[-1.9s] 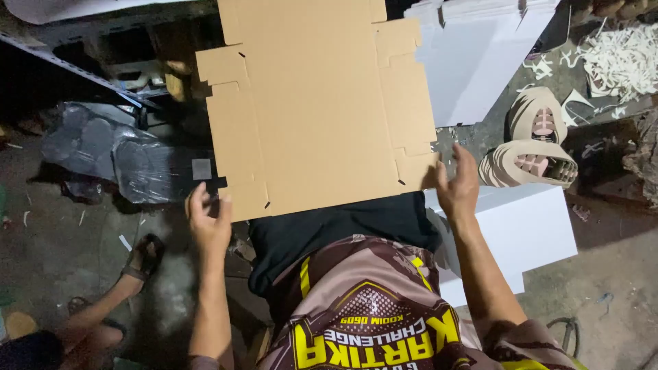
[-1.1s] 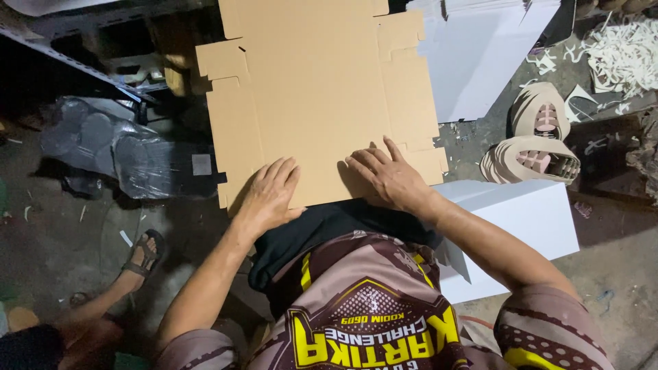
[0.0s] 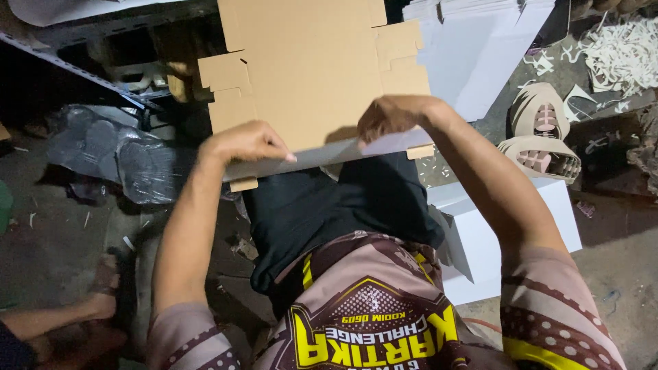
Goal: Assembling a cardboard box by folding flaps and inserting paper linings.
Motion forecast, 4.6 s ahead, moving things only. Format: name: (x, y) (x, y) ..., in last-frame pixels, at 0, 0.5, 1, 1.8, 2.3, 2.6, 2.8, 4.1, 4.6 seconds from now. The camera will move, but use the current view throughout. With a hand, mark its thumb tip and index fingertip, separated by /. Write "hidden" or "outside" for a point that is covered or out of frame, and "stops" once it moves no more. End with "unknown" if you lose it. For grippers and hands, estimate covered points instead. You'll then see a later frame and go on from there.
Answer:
left hand: (290, 160)/(295, 162) (293, 137)/(278, 102) (285, 142)/(273, 117) (292, 138)/(273, 118) (375, 147)/(365, 122) (366, 154)/(345, 124) (323, 156)/(300, 134) (274, 178)/(273, 169) (285, 173)/(283, 162)
right hand: (355, 142)/(364, 137) (342, 129)/(349, 71) (271, 197)/(277, 149) (352, 161)/(368, 125) (357, 154)/(361, 124) (361, 153)/(363, 122) (360, 151)/(363, 122) (392, 155)/(390, 145) (420, 144)/(418, 127)

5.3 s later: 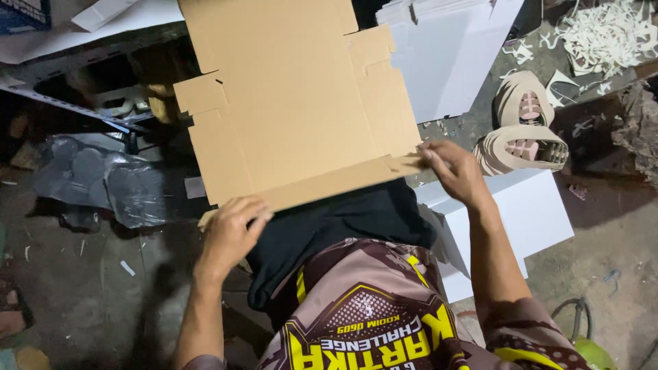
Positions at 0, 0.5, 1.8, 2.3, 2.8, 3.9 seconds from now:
brown and white cardboard box blank: (293, 103) (293, 112) (290, 105) (308, 140) (317, 169) (319, 170)
left hand: (269, 215)/(269, 206) (196, 151)/(196, 146) (313, 166)/(296, 135) (211, 168)/(217, 163) (257, 142)/(250, 120) (274, 182)/(269, 198)
right hand: (423, 152)/(419, 161) (420, 101)/(417, 95) (352, 10)/outside (380, 85)/(377, 78) (378, 138)/(378, 135) (222, 159)/(233, 125)

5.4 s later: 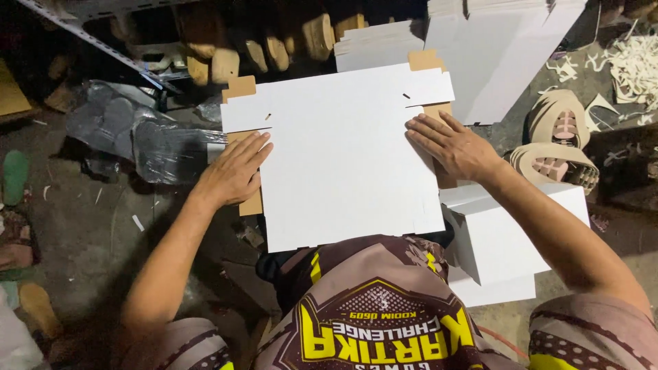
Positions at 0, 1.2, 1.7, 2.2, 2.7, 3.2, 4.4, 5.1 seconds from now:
brown and white cardboard box blank: (344, 154) (345, 152) (345, 153) (339, 138) (336, 132) (337, 137) (342, 132) (340, 130)
left hand: (257, 174)/(273, 146) (254, 160)/(269, 154) (260, 173)/(267, 158) (263, 117)/(262, 145) (273, 99)/(257, 113) (277, 125)/(277, 121) (290, 144)/(280, 127) (313, 137)/(309, 116)
right hand: (442, 150)/(409, 133) (441, 162)/(411, 135) (418, 144)/(400, 126) (417, 121)/(418, 114) (395, 99)/(421, 83) (392, 103)/(424, 77) (396, 139)/(416, 110) (368, 147)/(378, 117)

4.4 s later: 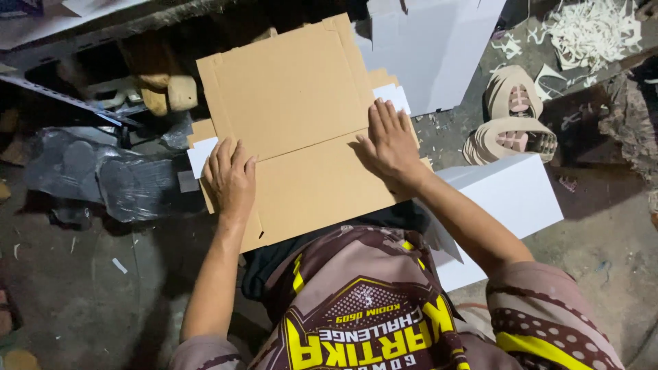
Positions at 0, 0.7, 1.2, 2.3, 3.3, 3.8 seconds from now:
brown and white cardboard box blank: (303, 139) (302, 137) (301, 136) (308, 151) (314, 147) (315, 155)
left hand: (255, 159)/(241, 144) (277, 149)/(268, 128) (330, 156)/(306, 124) (326, 144)/(312, 117) stops
right hand: (356, 138)/(372, 107) (332, 149)/(336, 118) (338, 81)/(327, 64) (282, 55)/(271, 50) (292, 48)/(284, 47) (303, 98)/(302, 97)

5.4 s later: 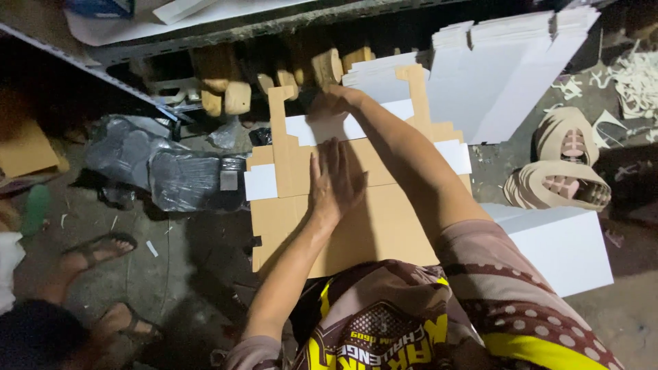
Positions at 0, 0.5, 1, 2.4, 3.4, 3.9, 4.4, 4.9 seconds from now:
right hand: (324, 112)/(319, 107) (363, 110)/(372, 100) (380, 94)/(371, 89) (419, 82)/(414, 85) (400, 96)/(415, 105) (428, 84)/(415, 90) (408, 95)/(403, 82) (410, 89)/(405, 83)

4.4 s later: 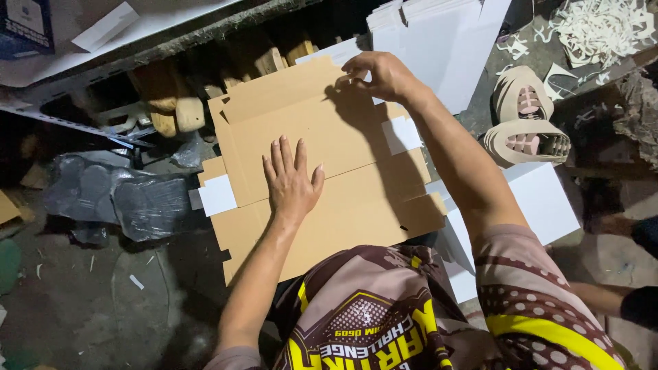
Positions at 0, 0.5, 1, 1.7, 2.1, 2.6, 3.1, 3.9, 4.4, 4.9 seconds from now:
left hand: (320, 166)/(301, 140) (321, 166)/(301, 139) (321, 166)/(301, 139) (321, 166)/(301, 139) (320, 167)/(300, 140) (318, 168)/(298, 142) (338, 75)/(336, 50) (343, 73)/(344, 63) (342, 75)/(346, 72) (340, 77)/(343, 77)
right hand: (353, 82)/(346, 70) (353, 75)/(347, 70) (359, 70)/(355, 65) (348, 68)/(347, 63) (385, 50)/(379, 38) (353, 79)/(350, 79) stops

